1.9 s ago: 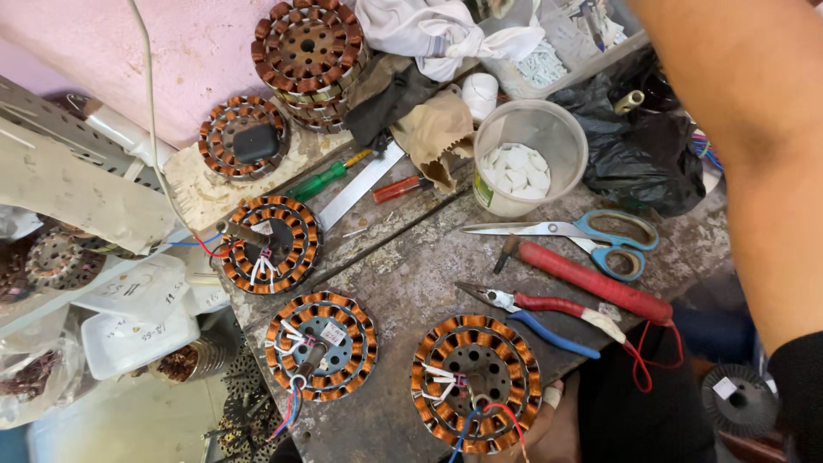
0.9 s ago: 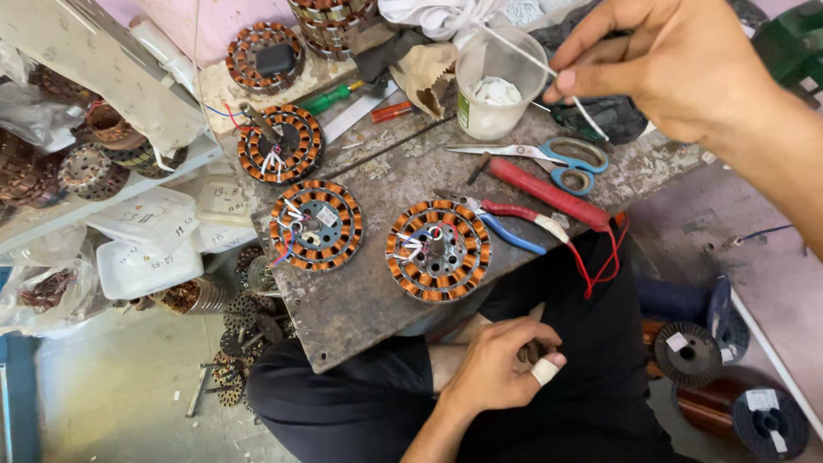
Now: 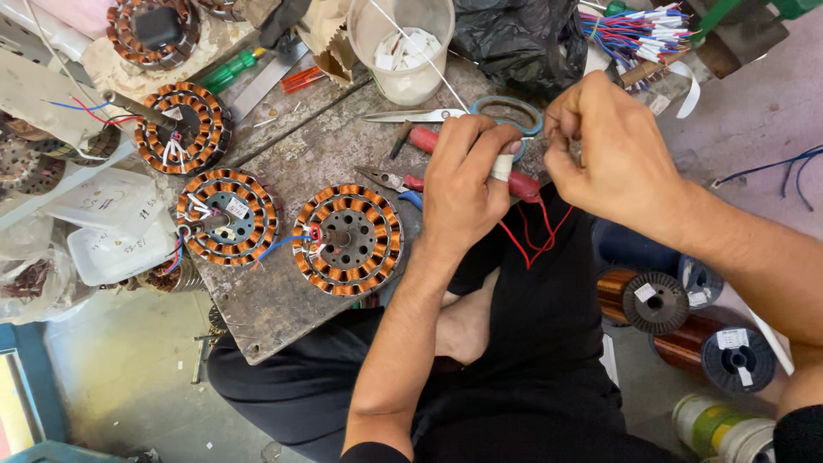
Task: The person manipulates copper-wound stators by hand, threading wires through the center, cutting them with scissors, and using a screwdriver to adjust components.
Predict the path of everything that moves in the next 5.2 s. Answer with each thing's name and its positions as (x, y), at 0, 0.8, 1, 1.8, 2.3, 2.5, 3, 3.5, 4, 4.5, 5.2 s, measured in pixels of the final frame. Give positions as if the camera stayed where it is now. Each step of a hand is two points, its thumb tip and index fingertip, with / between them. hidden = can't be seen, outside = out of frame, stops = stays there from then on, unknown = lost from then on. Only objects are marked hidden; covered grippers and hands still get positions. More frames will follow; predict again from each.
long thin white sleeve tube: (431, 64) (407, 94) (407, 96) (402, 94) (405, 92) (414, 97) (414, 97) (486, 117) (503, 115) (541, 235) (494, 379)
left hand: (509, 151)/(518, 133) (477, 150)/(471, 144) (476, 150)/(470, 144) (475, 156)/(470, 148) (471, 147)/(464, 128) (473, 144)/(468, 121) (470, 140)/(464, 127) (466, 135)/(442, 95) (477, 131)/(397, 78) (509, 224)/(481, 218) (469, 452)/(468, 436)
right hand: (556, 135)/(576, 115) (523, 156)/(518, 130) (511, 149)/(515, 143) (551, 123)/(558, 125) (555, 132)/(561, 106) (496, 139)/(490, 129) (492, 140)/(500, 130) (546, 147)/(565, 147) (590, 182)/(604, 182) (735, 375)/(718, 362) (552, 334)/(550, 325)

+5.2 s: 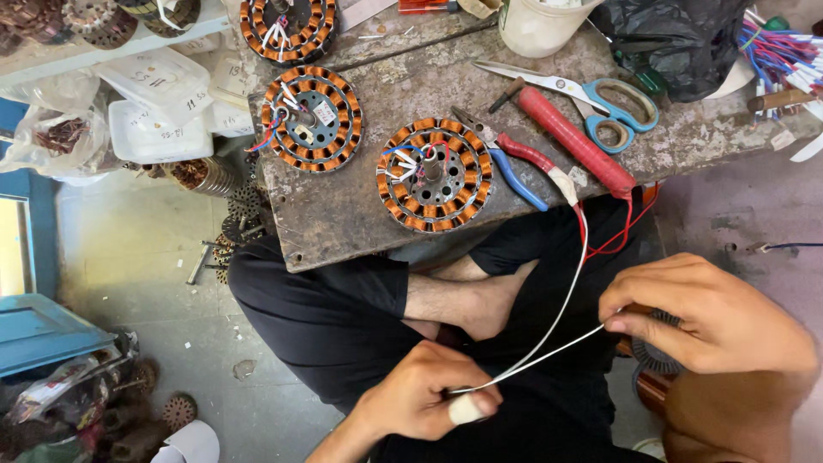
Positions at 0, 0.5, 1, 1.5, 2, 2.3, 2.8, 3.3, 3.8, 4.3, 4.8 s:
red and blue pliers: (504, 148) (504, 148) (504, 148) (497, 148) (528, 161) (537, 150) (513, 147) (529, 202) (521, 226) hidden hidden
red-handled corded soldering tool: (571, 138) (571, 138) (571, 138) (571, 138) (544, 130) (548, 131) (540, 126) (557, 169) (537, 219) hidden hidden
long thin white sleeve tube: (540, 354) (412, 414) (423, 397) (429, 385) (419, 391) (419, 404) (416, 406) (414, 414) (421, 416) (423, 406) (438, 352)
left hand: (499, 411)/(498, 397) (390, 426)/(388, 373) (395, 332)/(419, 329) (427, 322)/(441, 325) (437, 327)/(450, 328) (437, 339)/(450, 339) (435, 340)/(450, 341) (432, 348)/(445, 349) (447, 352)/(457, 354) (488, 316)/(494, 288) (561, 234)/(570, 214)
right hand: (613, 328)/(614, 319) (451, 375)/(453, 363) (614, 162)/(639, 129) (522, 202)/(545, 188) (555, 207)/(581, 209) (555, 197)/(582, 200) (520, 198)/(548, 187) (545, 261)/(568, 212) (523, 230)/(529, 216) (479, 143)/(484, 129) (576, 218)/(582, 203)

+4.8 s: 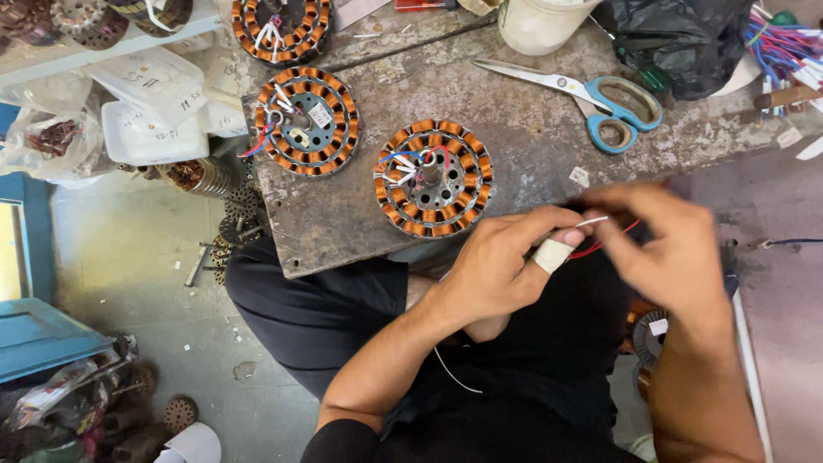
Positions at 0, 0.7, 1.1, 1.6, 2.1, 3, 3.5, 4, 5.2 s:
blue-handled scissors: (576, 89) (671, 152) (637, 255) (597, 254) (592, 254) (600, 253) (593, 249) (595, 236) (636, 193)
long thin white sleeve tube: (446, 367) (466, 373) (588, 197) (580, 222) (585, 221) (583, 210) (588, 208) (585, 194) (475, 286)
left hand: (573, 244)/(582, 223) (588, 221)/(597, 203) (586, 206)/(601, 190) (571, 230)/(573, 224) (577, 225)/(575, 221) (572, 218)/(571, 210) (579, 209)/(579, 207) (581, 195)/(580, 192) (609, 268)/(612, 250)
right hand: (587, 224)/(592, 209) (688, 207)/(707, 177) (610, 323)/(605, 279) (581, 320)/(589, 286) (583, 324)/(588, 289) (585, 311)/(595, 278) (580, 314)/(587, 281) (581, 304)/(588, 273) (644, 245)/(665, 219)

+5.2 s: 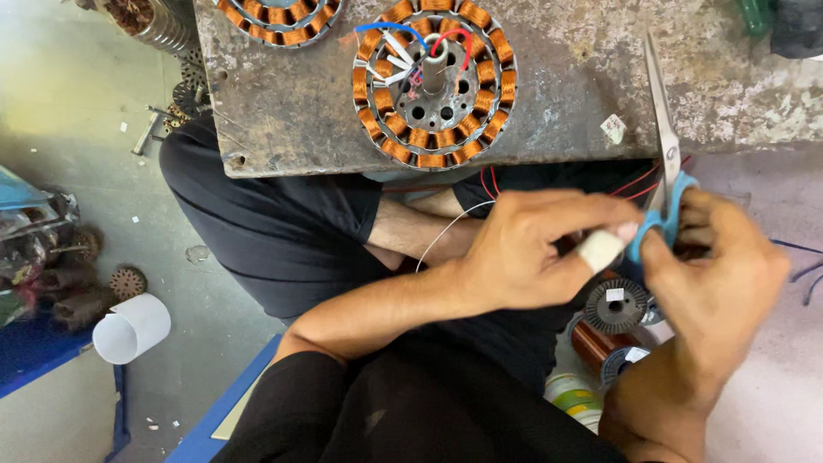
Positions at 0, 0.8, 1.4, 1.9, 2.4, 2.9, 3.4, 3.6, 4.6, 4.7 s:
blue-handled scissors: (669, 161) (563, 151) stops
long thin white sleeve tube: (450, 225) (514, 222) (519, 273) (512, 274) (494, 258) stops
short white sleeve piece: hidden (517, 244) (498, 220) (487, 216) (486, 123) (482, 122) (484, 123) (483, 124) (484, 125) (490, 124)
copper-wound stator with shaft: (435, 85) (435, 85) (435, 85) (435, 85) (439, 96) (437, 98) stops
left hand: (611, 245)/(622, 224) (502, 255)/(513, 223) (477, 227)/(470, 204) (469, 220)/(464, 201) (451, 133)/(436, 105) (452, 134)/(446, 109) (454, 133)/(448, 115) (453, 134)/(447, 117) stops
right hand: (650, 222)/(686, 198) (520, 245)/(535, 227) (490, 215)/(513, 209) (480, 206)/(502, 212) (505, 141)/(520, 132) (498, 135)/(503, 123) (504, 137)/(507, 124) (503, 133)/(508, 122) (502, 126)/(508, 118) (508, 126)/(514, 118)

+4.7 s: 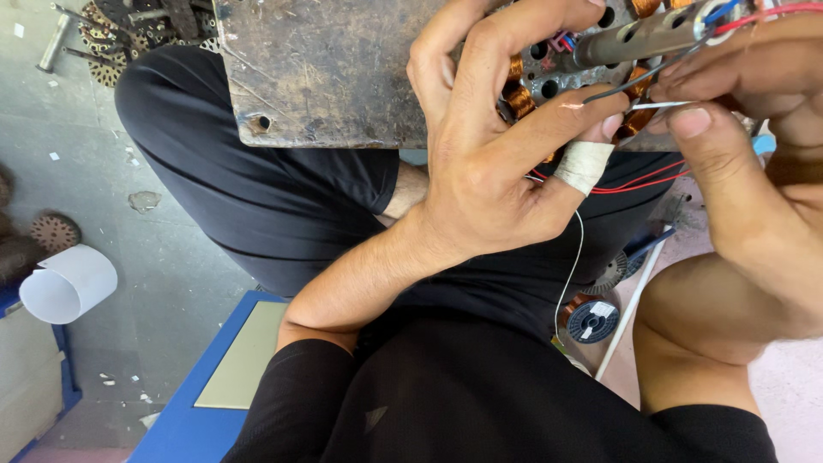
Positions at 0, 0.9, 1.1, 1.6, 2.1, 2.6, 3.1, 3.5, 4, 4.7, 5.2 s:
short white sleeve piece: (660, 104) (646, 106) (648, 107) (646, 108) (645, 117) (656, 118) (643, 118) (658, 117) (667, 118) (657, 118) (650, 126)
copper-wound stator with shaft: (576, 62) (572, 63) (572, 63) (572, 63) (571, 64) (572, 62) (570, 63) (570, 64) (558, 66) stops
left hand: (616, 118)/(617, 96) (611, 122)/(610, 92) (612, 122)/(614, 95) (615, 126)/(613, 104) (614, 127)/(611, 104) (602, 125)/(601, 99) (604, 127)/(595, 102) (591, 132)/(597, 106) (587, 130)/(582, 103) (592, 125)/(579, 102) (598, 123)/(582, 100)
right hand: (700, 113)/(699, 100) (678, 100)/(672, 102) (674, 104)/(665, 109) (678, 99)/(666, 103) (674, 115)/(678, 105) (671, 126)/(683, 107) (662, 129)/(681, 107) (656, 129)/(673, 104) (659, 134)/(664, 122) (660, 136)/(668, 120) (655, 146)/(664, 126)

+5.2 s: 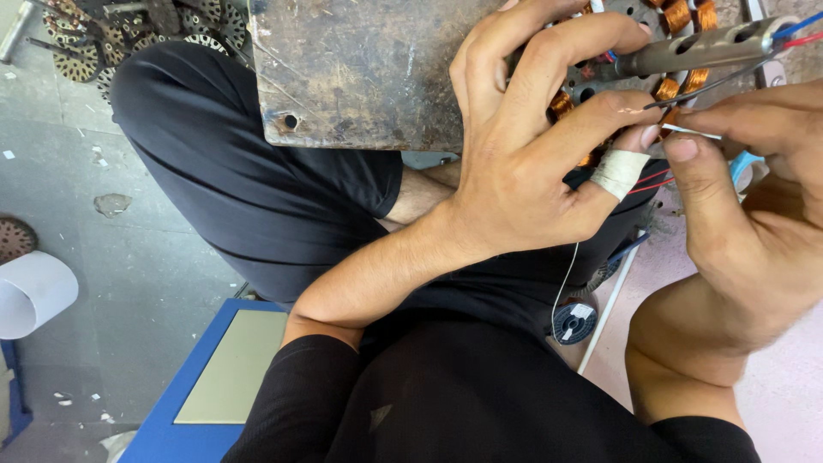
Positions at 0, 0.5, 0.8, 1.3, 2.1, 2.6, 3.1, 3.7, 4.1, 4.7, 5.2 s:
short white sleeve piece: (692, 131) (697, 129) (701, 125) (696, 129) (682, 131) (665, 129) (685, 125) (688, 132) (687, 123) (678, 131) (681, 133)
copper-wound stator with shaft: (617, 72) (619, 72) (617, 72) (617, 71) (620, 72) (620, 68) (615, 69) (605, 72) (601, 74) (597, 77) (596, 80)
left hand: (656, 126)/(647, 104) (648, 140)/(662, 111) (655, 135)/(656, 111) (660, 129)/(650, 104) (654, 134)/(645, 113) (638, 141)/(640, 105) (636, 140)/(633, 112) (632, 137)/(625, 116) (625, 138)/(622, 114) (621, 140)/(615, 119) (620, 145)/(618, 124)
right hand: (697, 149)/(705, 131) (694, 157)/(701, 138) (694, 144)/(703, 128) (688, 142)/(691, 129) (668, 161)/(690, 135) (656, 145)/(688, 122) (654, 135)/(680, 116) (659, 145)/(680, 130) (662, 134)/(678, 129) (657, 142)/(677, 137) (669, 147)/(684, 133)

